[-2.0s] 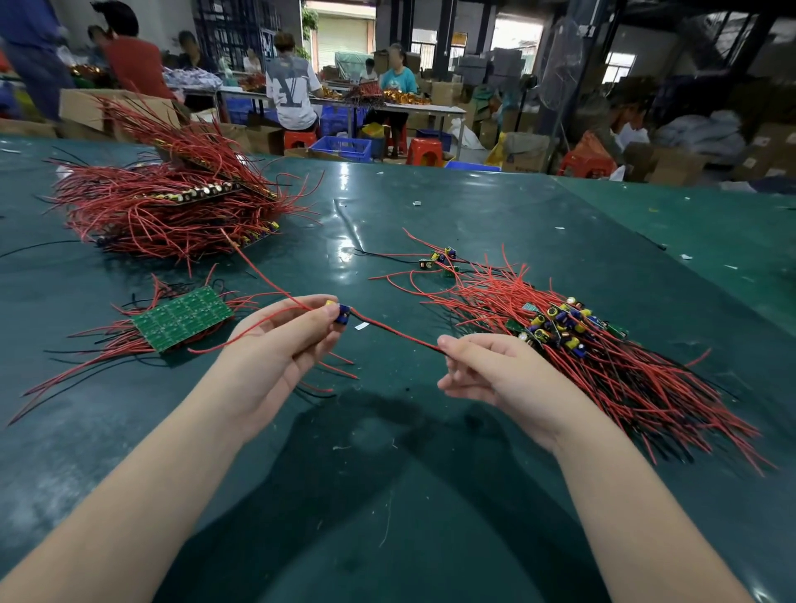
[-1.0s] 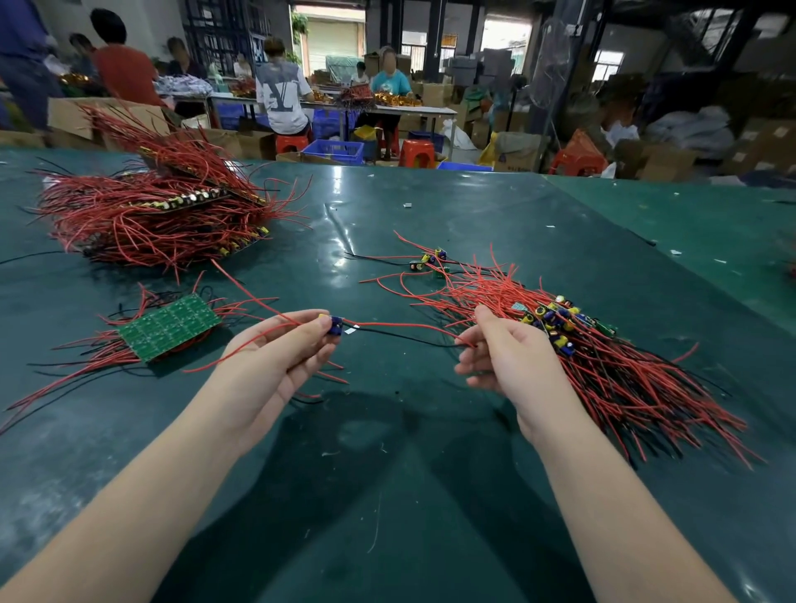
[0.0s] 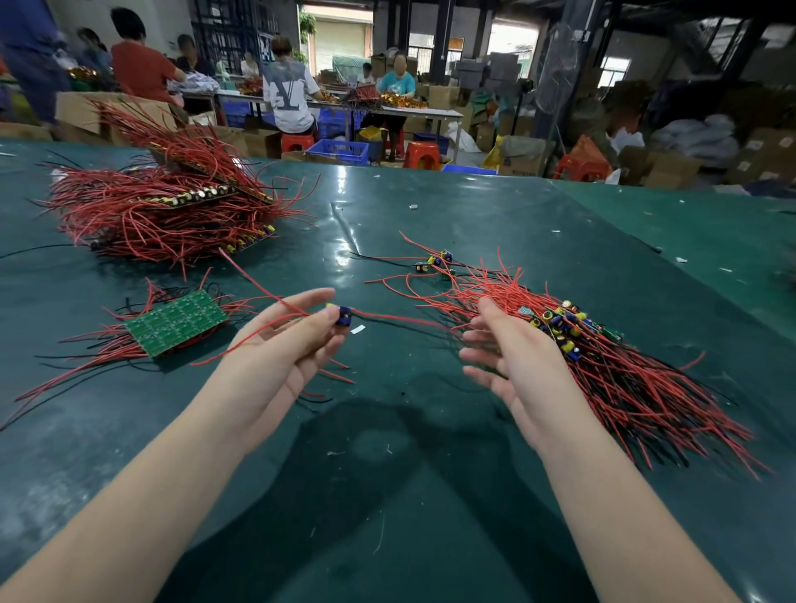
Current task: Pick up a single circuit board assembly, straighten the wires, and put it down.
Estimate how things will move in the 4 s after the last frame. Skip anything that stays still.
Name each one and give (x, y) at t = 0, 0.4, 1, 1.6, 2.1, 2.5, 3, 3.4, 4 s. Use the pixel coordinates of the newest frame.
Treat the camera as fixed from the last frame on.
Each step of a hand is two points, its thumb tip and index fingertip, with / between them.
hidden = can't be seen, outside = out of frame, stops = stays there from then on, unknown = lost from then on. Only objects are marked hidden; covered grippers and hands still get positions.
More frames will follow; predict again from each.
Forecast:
small circuit board assembly with red and black wires: (342, 316) (363, 314) (403, 342) (405, 340) (394, 348) (396, 349) (394, 348) (399, 339) (396, 348)
left hand: (330, 314)/(335, 296) (341, 318)/(362, 304) (366, 336)/(377, 326) (367, 339)/(382, 326) (376, 347)/(374, 332) (381, 348)/(377, 333) (366, 348)/(367, 337) (365, 335)/(374, 328) (335, 323)/(363, 302)
right hand: (479, 300)/(469, 325) (419, 363)/(411, 339) (401, 352)/(390, 333) (411, 346)/(394, 337) (396, 359)/(382, 348) (390, 357)/(383, 344) (394, 359)/(384, 340) (401, 350)/(387, 331) (399, 354)/(383, 338)

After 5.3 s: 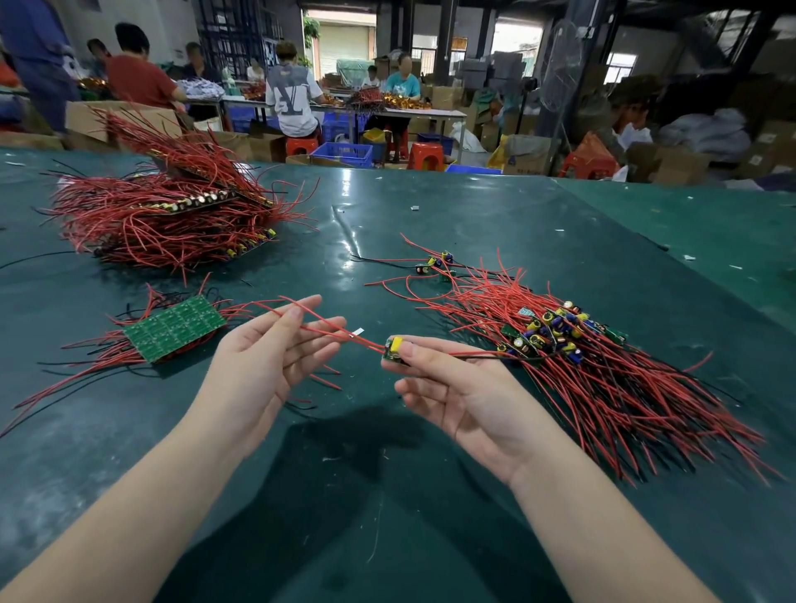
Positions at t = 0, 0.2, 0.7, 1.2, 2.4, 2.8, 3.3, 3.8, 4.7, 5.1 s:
left hand: (299, 306)/(323, 299) (286, 297)/(313, 295) (275, 296)/(311, 298) (359, 346)/(373, 340) (353, 336)/(366, 324) (349, 331)/(369, 322) (347, 329)/(364, 331) (324, 317)/(357, 299) (312, 300)/(340, 304) (310, 306)/(322, 294)

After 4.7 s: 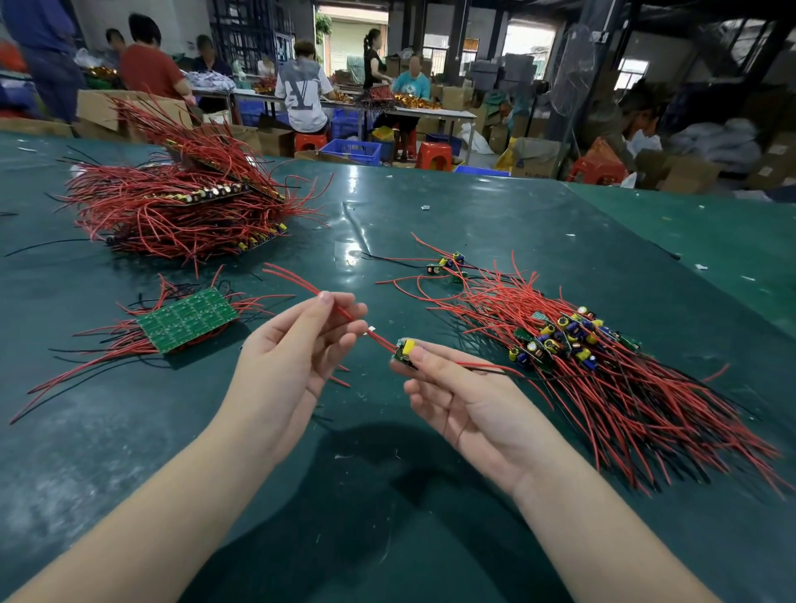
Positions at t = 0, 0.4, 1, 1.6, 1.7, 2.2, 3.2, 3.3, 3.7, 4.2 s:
small circuit board assembly with red and black wires: (405, 352) (412, 346) (409, 346) (547, 324) (553, 329) (556, 332) (564, 340) stops
small circuit board assembly with red and black wires: (252, 345) (252, 345) (252, 345) (252, 345) (252, 345) (252, 345) (400, 369) (396, 362) (398, 354) (404, 354)
left hand: (327, 295)/(355, 300) (324, 301)/(337, 289) (291, 288)/(313, 288) (264, 295)/(303, 290) (259, 292)/(296, 288) (217, 319)/(250, 305) (389, 374)/(393, 363) (386, 370)/(390, 358) (406, 370)/(397, 348) (399, 371)/(405, 345)
right hand: (413, 358)/(396, 346) (416, 356)/(402, 341) (417, 354)/(400, 343) (529, 320)/(533, 317) (539, 322)/(538, 320) (554, 329)/(527, 321) (391, 384)/(394, 355) (389, 379)/(386, 356) (407, 352)/(401, 342) (418, 346)/(413, 337)

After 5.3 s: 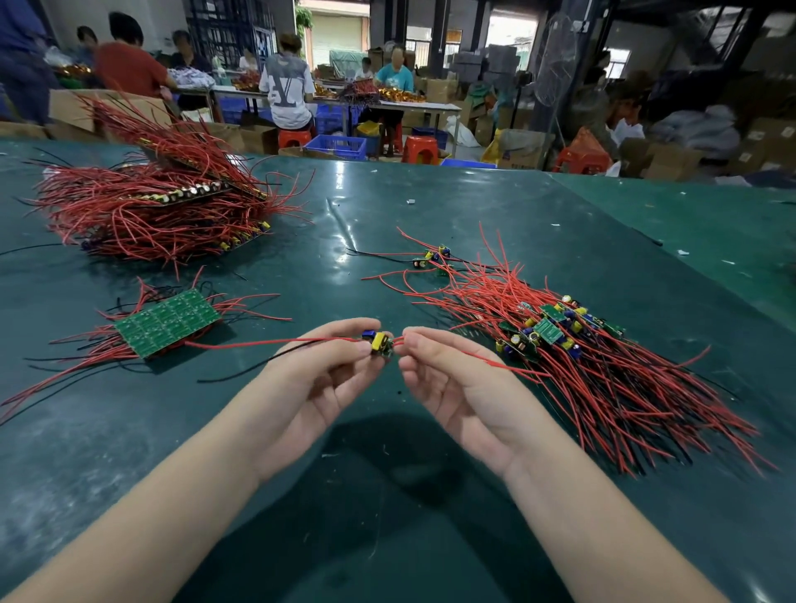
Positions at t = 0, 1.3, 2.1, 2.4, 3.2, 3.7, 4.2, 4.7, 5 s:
small circuit board assembly with red and black wires: (378, 342) (381, 348) (376, 341) (372, 335) (370, 338) (368, 335) (368, 338) (359, 332) (361, 329)
left hand: (369, 356)/(384, 328) (370, 349)/(378, 325) (373, 348)/(375, 321) (367, 341)/(369, 315) (362, 338)/(367, 319) (360, 335)/(364, 316) (358, 335)/(363, 321) (351, 331)/(354, 314) (350, 330)/(357, 314)
right hand: (410, 346)/(401, 337) (401, 353)/(407, 346) (408, 351)/(403, 343) (414, 346)/(409, 332) (392, 353)/(392, 329) (395, 347)/(392, 338) (399, 352)/(402, 345) (407, 341)/(398, 338) (417, 336)/(408, 329)

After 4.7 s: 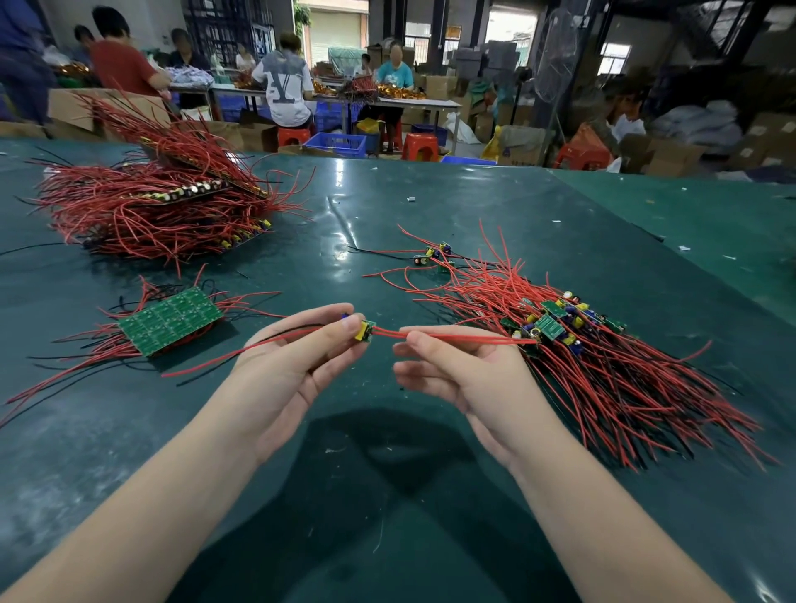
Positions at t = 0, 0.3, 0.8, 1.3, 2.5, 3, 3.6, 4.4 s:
small circuit board assembly with red and black wires: (361, 329) (363, 326) (361, 328) (362, 331) (390, 335) stops
left hand: (353, 328)/(356, 311) (353, 328)/(359, 311) (351, 329)/(355, 313) (350, 331)/(354, 317) (374, 341)/(387, 324) (371, 334)/(388, 318) (365, 326)/(379, 331) (362, 330)/(377, 320)
right hand: (409, 338)/(400, 335) (419, 333)/(410, 326) (443, 315)/(439, 310) (464, 309)/(464, 307) (388, 350)/(385, 334) (399, 349)/(383, 335) (384, 349)/(385, 329) (393, 350)/(380, 334)

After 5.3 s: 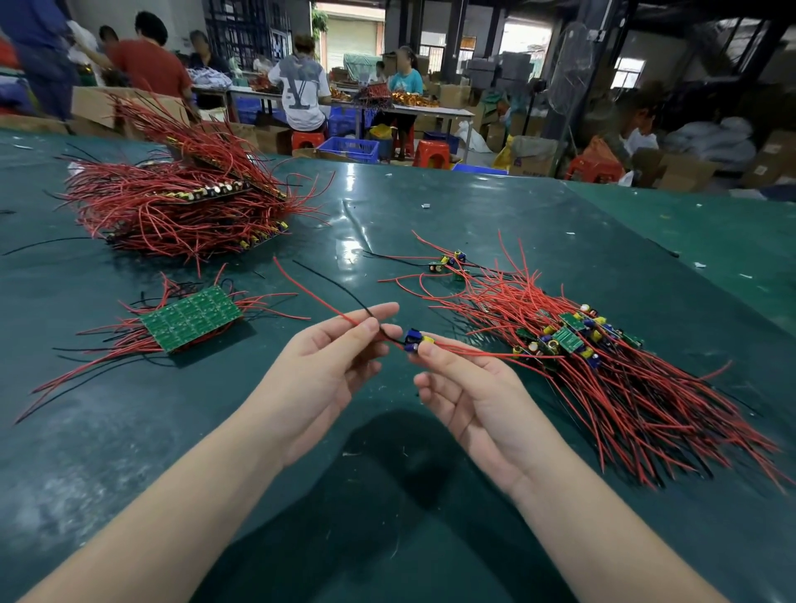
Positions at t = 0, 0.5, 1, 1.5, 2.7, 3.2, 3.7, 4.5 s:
small circuit board assembly with red and black wires: (418, 342) (412, 346) (412, 347) (410, 344) (434, 336) (452, 332) (460, 326) (452, 325)
left hand: (373, 323)/(397, 309) (363, 316)/(387, 307) (347, 312)/(358, 297) (315, 300)/(326, 295) (297, 286)/(329, 282) (324, 301)/(356, 306) (331, 317)/(355, 317) (324, 312)/(349, 311)
right hand: (422, 352)/(410, 340) (417, 356)/(405, 344) (412, 361)/(405, 350) (405, 360)/(408, 345) (442, 344)/(430, 348) (450, 338)/(444, 342) (455, 325)/(450, 323) (453, 328)/(443, 326)

